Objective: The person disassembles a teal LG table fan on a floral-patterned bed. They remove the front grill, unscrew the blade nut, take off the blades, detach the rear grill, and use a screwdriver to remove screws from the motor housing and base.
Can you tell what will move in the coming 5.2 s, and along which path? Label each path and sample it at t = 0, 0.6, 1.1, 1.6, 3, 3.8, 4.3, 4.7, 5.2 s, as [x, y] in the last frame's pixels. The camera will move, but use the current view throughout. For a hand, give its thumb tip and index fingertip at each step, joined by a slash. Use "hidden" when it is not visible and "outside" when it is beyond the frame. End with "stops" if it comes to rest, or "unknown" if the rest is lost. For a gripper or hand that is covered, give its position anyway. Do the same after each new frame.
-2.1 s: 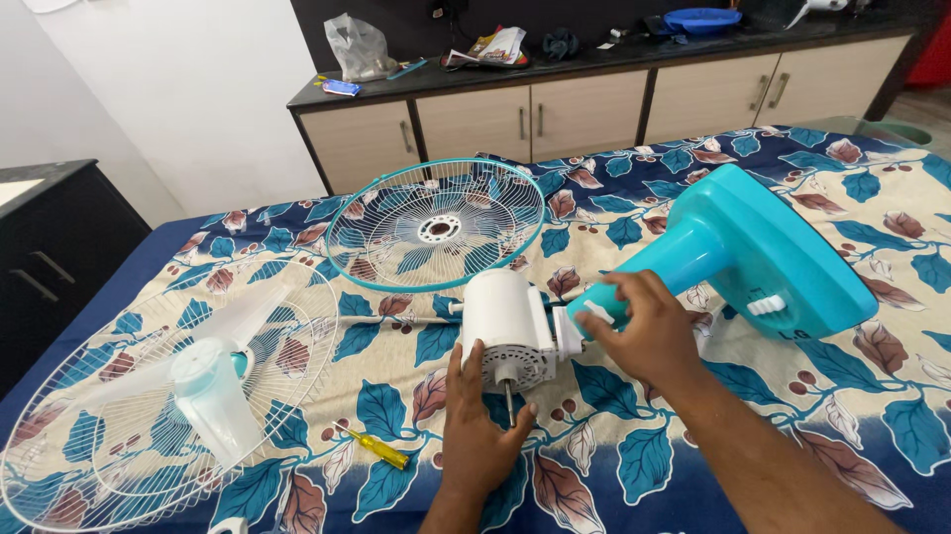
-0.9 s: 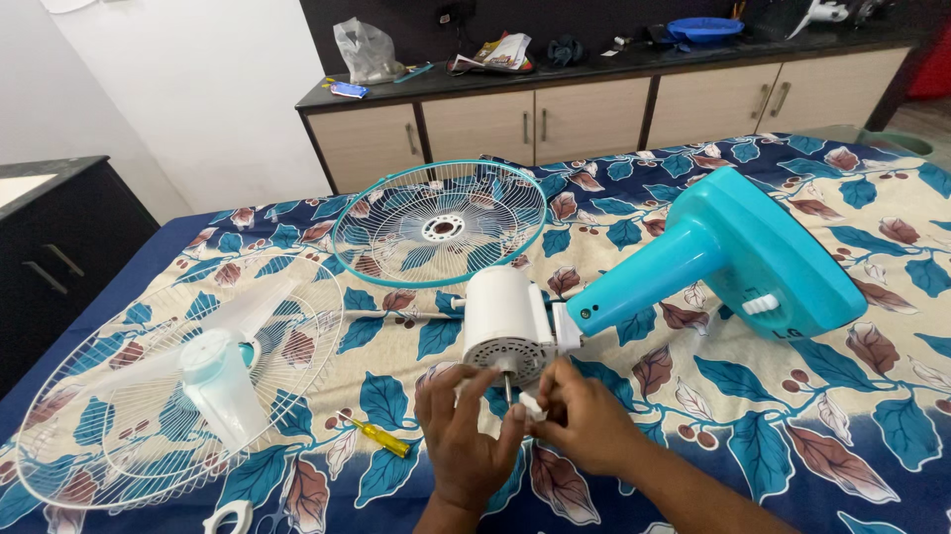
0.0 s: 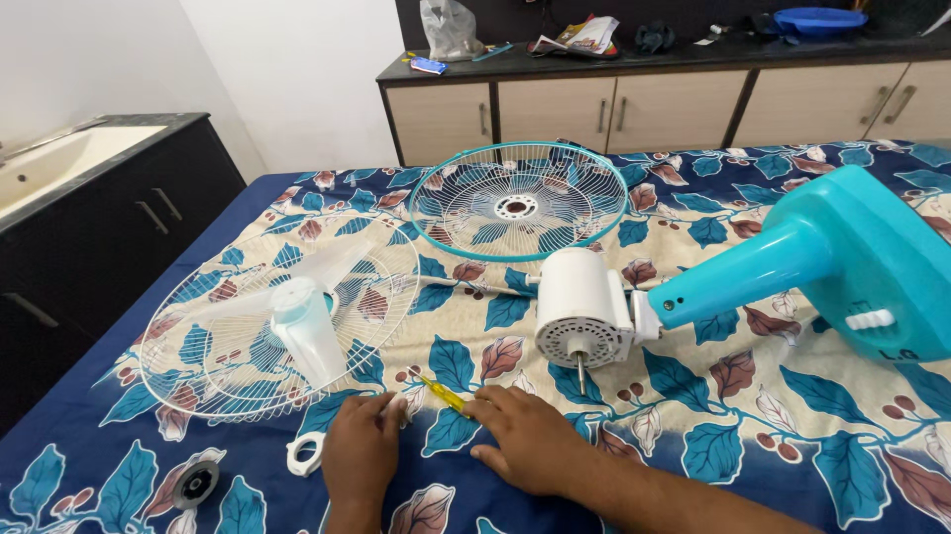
yellow screwdriver: [447, 396] [454, 392] [522, 421] [921, 341] [939, 344] [689, 265] [675, 260] [643, 263] [659, 264]
left hand: [399, 400]/[391, 395] [375, 404]/[377, 392] [413, 393]/[406, 381] [579, 365]/[539, 307] [596, 349]/[566, 318] [622, 308]/[652, 302] [623, 303]/[649, 298] [622, 306]/[647, 305] [623, 305]/[649, 306]
right hand: [475, 458]/[466, 406] [470, 421]/[469, 414] [508, 437]/[518, 412] [892, 312]/[918, 328] [913, 340]/outside [680, 267]/[700, 238] [657, 271]/[672, 233] [630, 272]/[621, 246] [655, 258]/[650, 241]

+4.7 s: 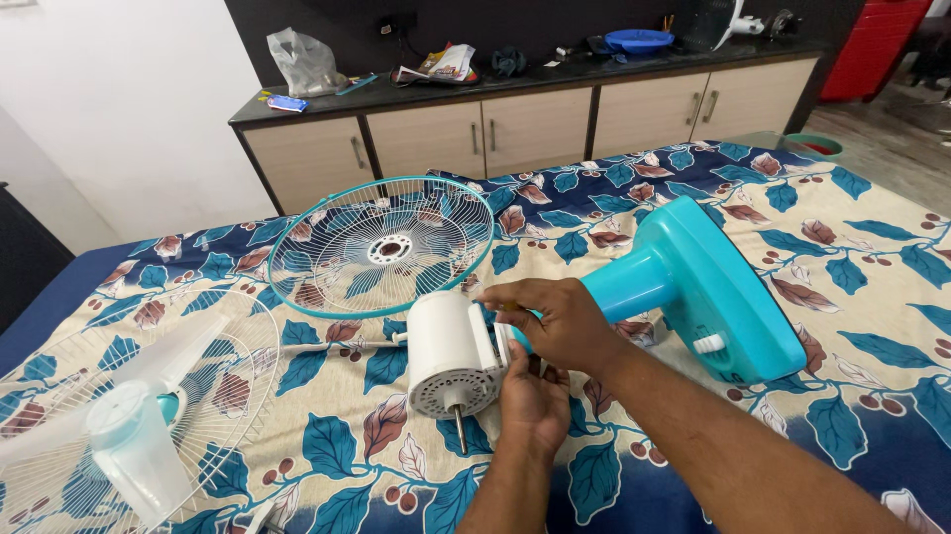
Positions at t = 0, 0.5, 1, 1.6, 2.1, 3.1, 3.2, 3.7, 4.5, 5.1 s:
yellow screwdriver: [510, 307] [525, 306] [532, 302] [527, 306] [537, 303] [544, 310] [549, 310] [540, 313] [537, 308] [537, 303]
right hand: [497, 320]/[483, 294] [518, 302]/[510, 285] [515, 316]/[521, 293] [527, 305]/[518, 280] [521, 312]/[525, 287] [540, 308]/[542, 281] [532, 311]/[541, 290] [534, 316]/[538, 280] [531, 305]/[525, 279] [535, 297]/[530, 267]

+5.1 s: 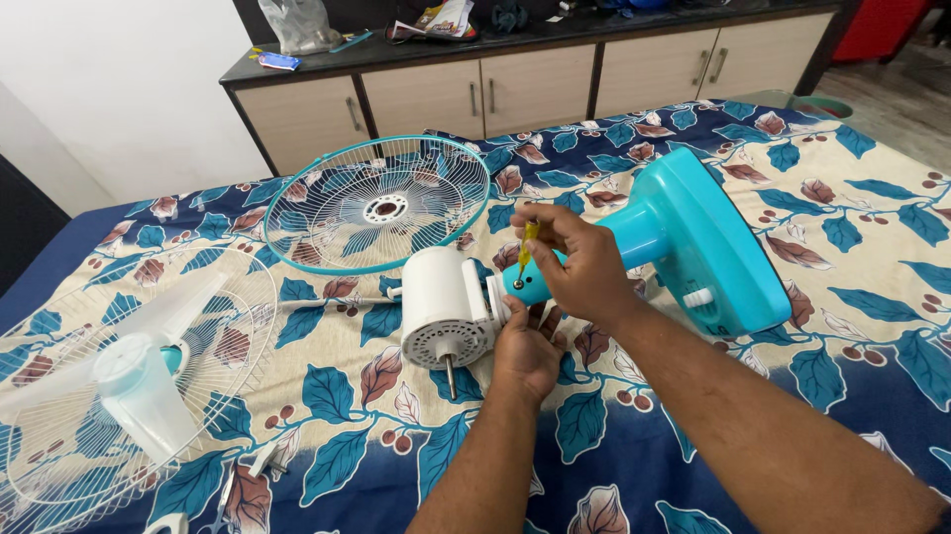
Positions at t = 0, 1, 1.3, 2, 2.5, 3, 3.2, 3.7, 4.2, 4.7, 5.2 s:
yellow screwdriver: [526, 248] [525, 248] [526, 250] hidden hidden hidden hidden [569, 282] [581, 315] [591, 342] [493, 412]
small metal bolt: hidden hidden hidden [518, 287] [518, 287] [522, 286] [521, 284] [591, 267] hidden hidden hidden
left hand: [507, 294]/[536, 289] [495, 290]/[531, 282] [499, 288]/[539, 284] [498, 293]/[526, 286] [499, 291]/[535, 288] [500, 291]/[536, 289] [499, 290]/[538, 289] [578, 342]/[562, 314] [546, 353]/[544, 340] [544, 377]/[555, 367] [469, 418]/[474, 414]
right hand: [524, 242]/[519, 212] [524, 250]/[515, 217] [519, 251]/[510, 224] [564, 236]/[551, 233] [532, 302]/[529, 277] [528, 298]/[528, 281] [523, 300]/[526, 281] [578, 266]/[576, 272] [577, 340]/[591, 338] [575, 345]/[586, 341] [484, 429]/[484, 418]

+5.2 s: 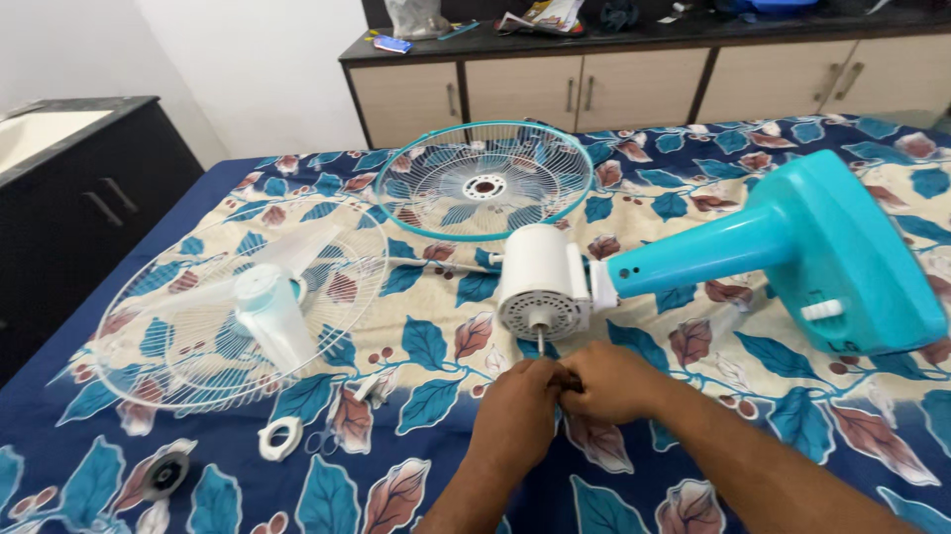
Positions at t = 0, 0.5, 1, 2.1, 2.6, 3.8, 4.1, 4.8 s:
teal fan body with white motor: [750, 239] [750, 239] [750, 239] [750, 239] [750, 239] [757, 255] [767, 253] [746, 259]
yellow screwdriver: [581, 382] [456, 438] [361, 420] [410, 432] stops
left hand: [557, 384]/[561, 382] [395, 419]/[390, 404] [341, 428]/[337, 409] [343, 411]/[321, 393] [543, 339]/[501, 288] [532, 352]/[519, 286] [540, 351]/[526, 286] [564, 354]/[536, 288]
right hand: [565, 400]/[565, 391] [457, 451]/[465, 442] [369, 418]/[372, 409] [457, 457]/[445, 412] [651, 278]/[661, 305] [699, 260]/[694, 269] [706, 257]/[703, 264] [693, 282]/[697, 278]

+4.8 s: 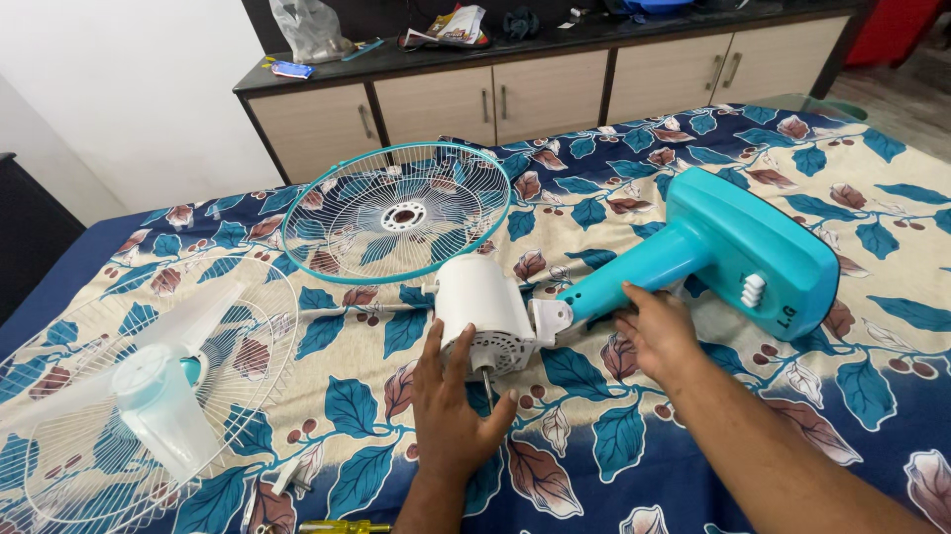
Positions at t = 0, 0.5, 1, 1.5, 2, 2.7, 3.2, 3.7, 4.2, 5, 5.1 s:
teal fan body with white motor: [672, 255] [676, 251] [689, 280] [683, 288] [683, 286] [736, 280] [761, 277] [764, 266] [786, 256] [773, 308] [765, 326]
left hand: [509, 395]/[468, 329] [504, 396]/[439, 329] [494, 380]/[420, 333] [494, 379]/[416, 337] [485, 384]/[496, 391] [508, 326]/[519, 347] [546, 263]/[552, 281] [549, 270]/[520, 248] [771, 380]/[738, 330] [833, 405]/[770, 333] [766, 360]/[714, 309]
right hand: [627, 288]/[630, 281] [741, 295]/[808, 281] [751, 311]/[810, 310] [693, 400]/[789, 366] [556, 358]/[545, 276] [597, 303]/[595, 264] [626, 276]/[639, 240] [615, 287]/[630, 233] [771, 248]/[804, 224] [883, 304]/[830, 301] [846, 318]/[793, 312]

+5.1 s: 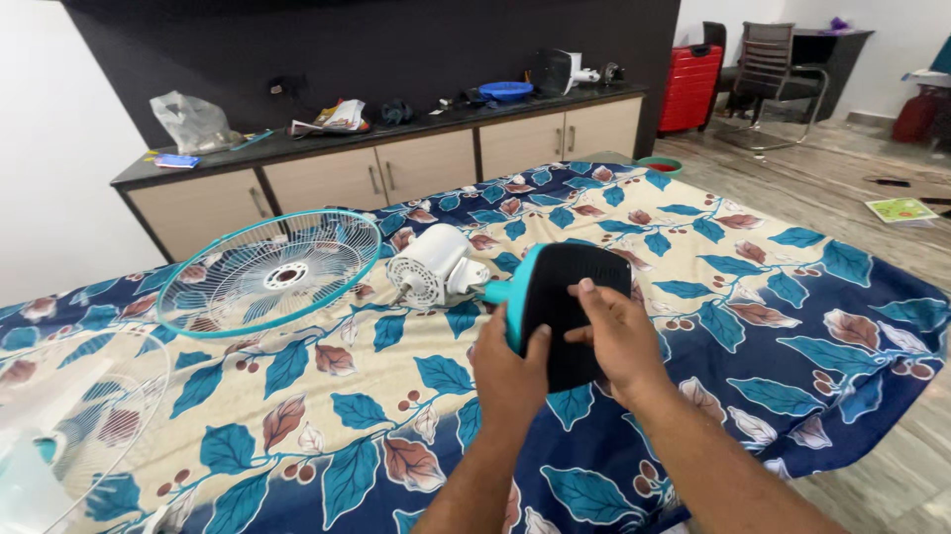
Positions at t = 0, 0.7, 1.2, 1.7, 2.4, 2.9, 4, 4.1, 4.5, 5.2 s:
teal fan body with white motor: [542, 304] [455, 346] [445, 339] [459, 335] stops
yellow screwdriver: outside outside outside [241, 521] [438, 442] [435, 427] [501, 443] [502, 446] [506, 444] [507, 436]
left hand: [545, 327]/[510, 299] [364, 388]/[359, 363] [263, 518]/[242, 523] outside/[252, 510] [433, 459]/[432, 436] [428, 460]/[421, 439] [503, 473]/[491, 456] [510, 472]/[495, 470] [509, 454]/[495, 480] [505, 452]/[495, 467]
right hand: [587, 288]/[569, 294] [495, 363]/[527, 337] [504, 376]/[520, 322] [515, 363]/[553, 322] [446, 443]/[446, 446] [508, 372]/[534, 349] [521, 365]/[525, 364] [520, 367]/[525, 364] [521, 368]/[526, 365] [520, 368]/[532, 369]

